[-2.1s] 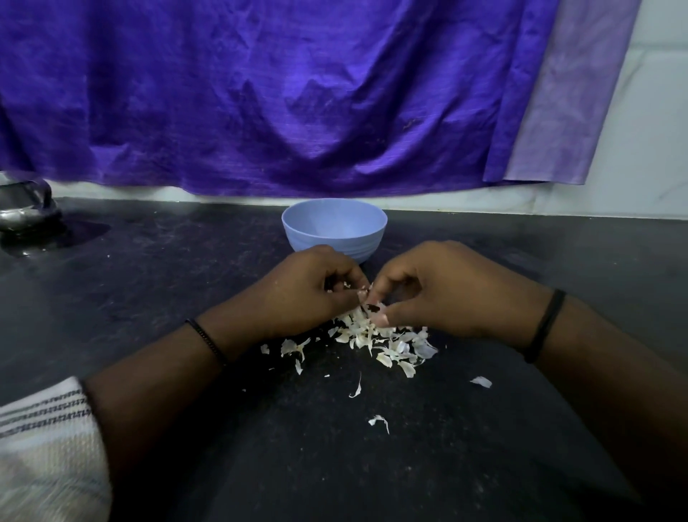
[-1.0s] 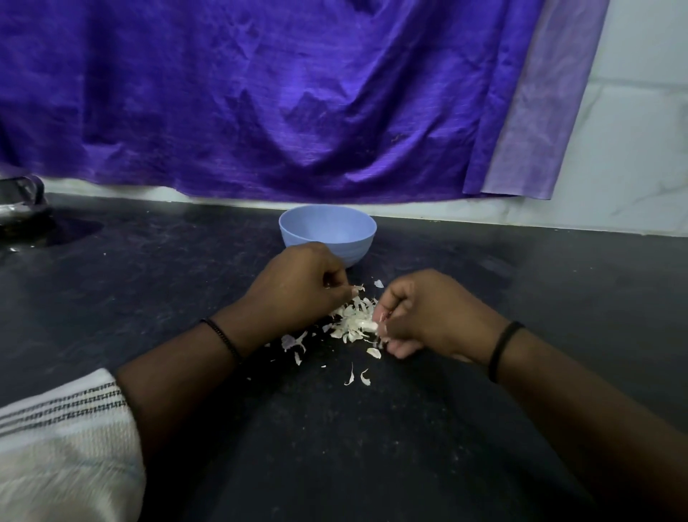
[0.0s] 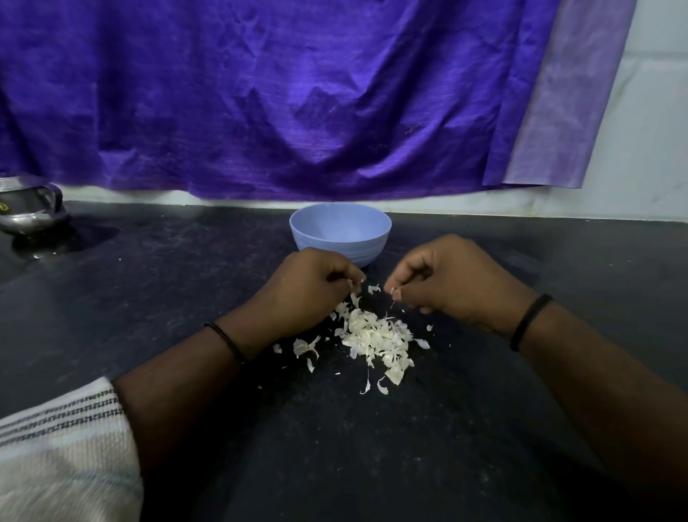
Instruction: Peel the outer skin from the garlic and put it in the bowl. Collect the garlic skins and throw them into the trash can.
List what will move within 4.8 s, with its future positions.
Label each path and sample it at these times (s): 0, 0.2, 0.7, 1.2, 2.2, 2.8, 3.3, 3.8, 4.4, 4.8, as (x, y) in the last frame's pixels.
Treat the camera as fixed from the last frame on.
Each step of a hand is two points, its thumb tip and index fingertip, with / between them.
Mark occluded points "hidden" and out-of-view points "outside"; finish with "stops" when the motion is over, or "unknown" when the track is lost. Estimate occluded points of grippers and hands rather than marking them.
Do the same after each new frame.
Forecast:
pile of white garlic skins: (375, 338) (375, 338) (375, 338) (374, 337) (380, 344) (380, 344) (380, 344) (364, 351) (373, 347) (379, 344)
left hand: (351, 279)/(365, 278) (341, 274)/(353, 276) (327, 267)/(323, 281) (315, 258)/(327, 271) (379, 263)/(384, 266) (387, 277)/(399, 252) (356, 255)/(352, 277) (308, 246)/(315, 270) (283, 230)/(306, 268) (322, 254)/(344, 283)
right hand: (392, 293)/(386, 291) (397, 308)/(389, 306) (363, 295)/(352, 286) (342, 300)/(323, 298) (386, 255)/(385, 256) (379, 253)/(345, 272) (378, 281)/(367, 285) (358, 316)/(325, 315) (325, 308)/(320, 314) (373, 283)/(357, 304)

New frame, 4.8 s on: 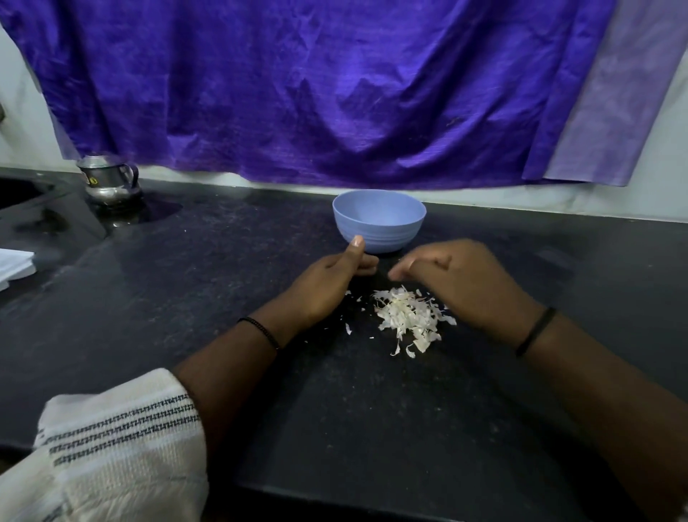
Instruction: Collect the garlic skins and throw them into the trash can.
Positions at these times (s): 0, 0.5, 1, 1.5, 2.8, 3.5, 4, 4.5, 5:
pile of white garlic skins: (410, 315) (402, 314) (407, 314) (412, 313) (382, 317) (398, 311) (392, 302) (383, 307) (391, 300)
left hand: (364, 234)/(380, 262) (361, 226)/(378, 229) (279, 207)/(317, 225) (380, 234)/(377, 237) (298, 219)/(327, 233) (370, 288)/(356, 264) (389, 338)/(367, 305) (376, 312)/(369, 308) (375, 304)/(381, 306)
right hand: (407, 262)/(392, 280) (409, 281)/(390, 258) (320, 325)/(334, 261) (404, 252)/(392, 261) (356, 338)/(354, 281) (406, 284)/(401, 278) (395, 339)/(405, 305) (382, 324)/(387, 313) (391, 320)/(388, 313)

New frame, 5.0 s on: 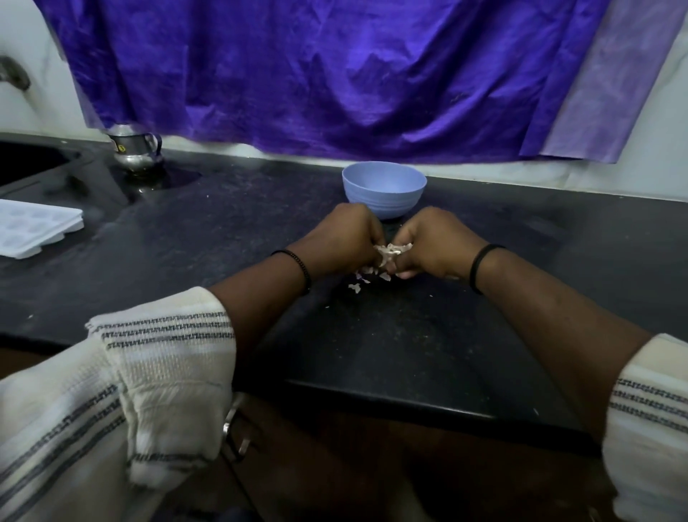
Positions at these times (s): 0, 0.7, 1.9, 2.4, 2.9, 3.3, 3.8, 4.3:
pile of white garlic skins: (391, 254) (395, 247) outside outside outside outside outside outside
left hand: (377, 258)/(383, 260) (377, 251)/(382, 251) outside outside outside outside outside outside
right hand: (390, 271)/(389, 265) (394, 265)/(396, 256) outside outside outside outside outside outside

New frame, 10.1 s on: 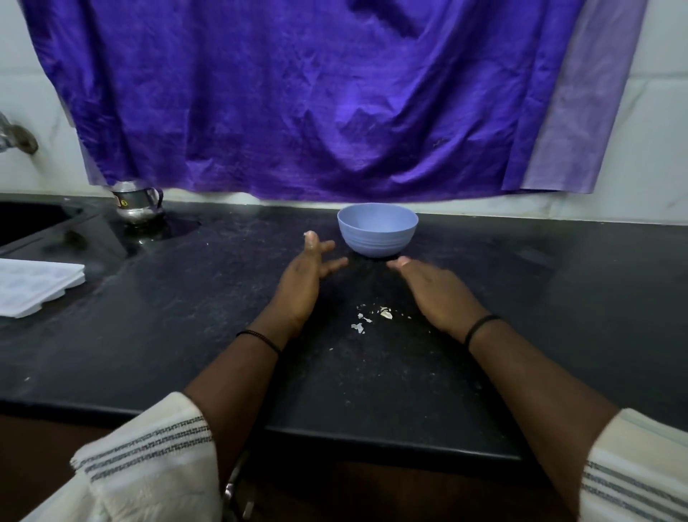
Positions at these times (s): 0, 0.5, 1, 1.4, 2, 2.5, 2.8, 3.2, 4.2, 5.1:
small garlic skin scraps: (372, 317) (369, 318) (360, 327) (370, 310) (377, 305) (371, 302) (368, 308) (368, 310) (371, 309) (361, 307)
left hand: (309, 230)/(336, 240) (300, 238)/(320, 250) (270, 237)/(307, 248) (274, 238)/(306, 248) (289, 238)/(316, 251) (318, 240)/(334, 255) (311, 241)/(328, 257) (336, 269)/(335, 284) stops
right hand: (400, 261)/(386, 268) (376, 308)/(404, 289) (333, 362)/(303, 342) (370, 328)/(340, 323) (388, 292)/(378, 274) (387, 289)/(375, 282) (380, 310)/(354, 303) (372, 312)/(369, 305) (391, 322)/(385, 320) (387, 303)/(377, 291)

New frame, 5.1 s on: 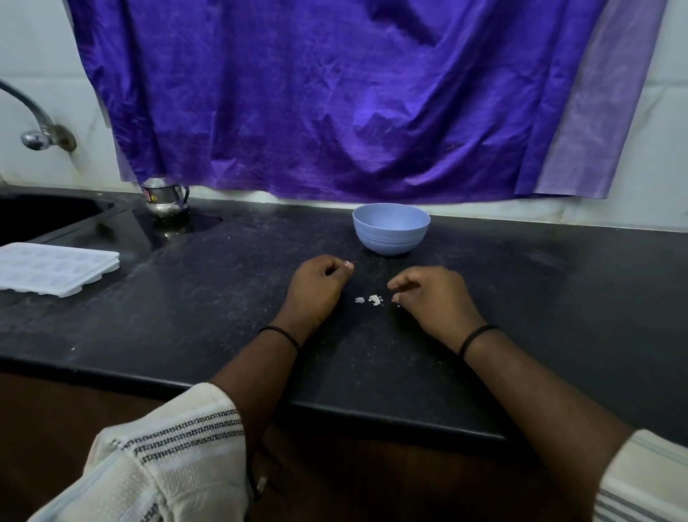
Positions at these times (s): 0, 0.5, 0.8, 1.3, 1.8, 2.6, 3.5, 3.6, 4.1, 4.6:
small garlic skin scraps: (373, 299) (362, 299) (369, 300) (380, 303) (375, 302) (381, 309) (384, 312) (385, 314) (407, 289) hidden
right hand: (398, 296)/(388, 285) (365, 290)/(355, 288) (385, 300)/(360, 298) (386, 303)/(367, 289) (373, 302)/(369, 304) (385, 301)/(376, 304) (388, 305)/(375, 307) (390, 307)/(378, 309) (410, 292)/(405, 286) (398, 297)/(390, 301)

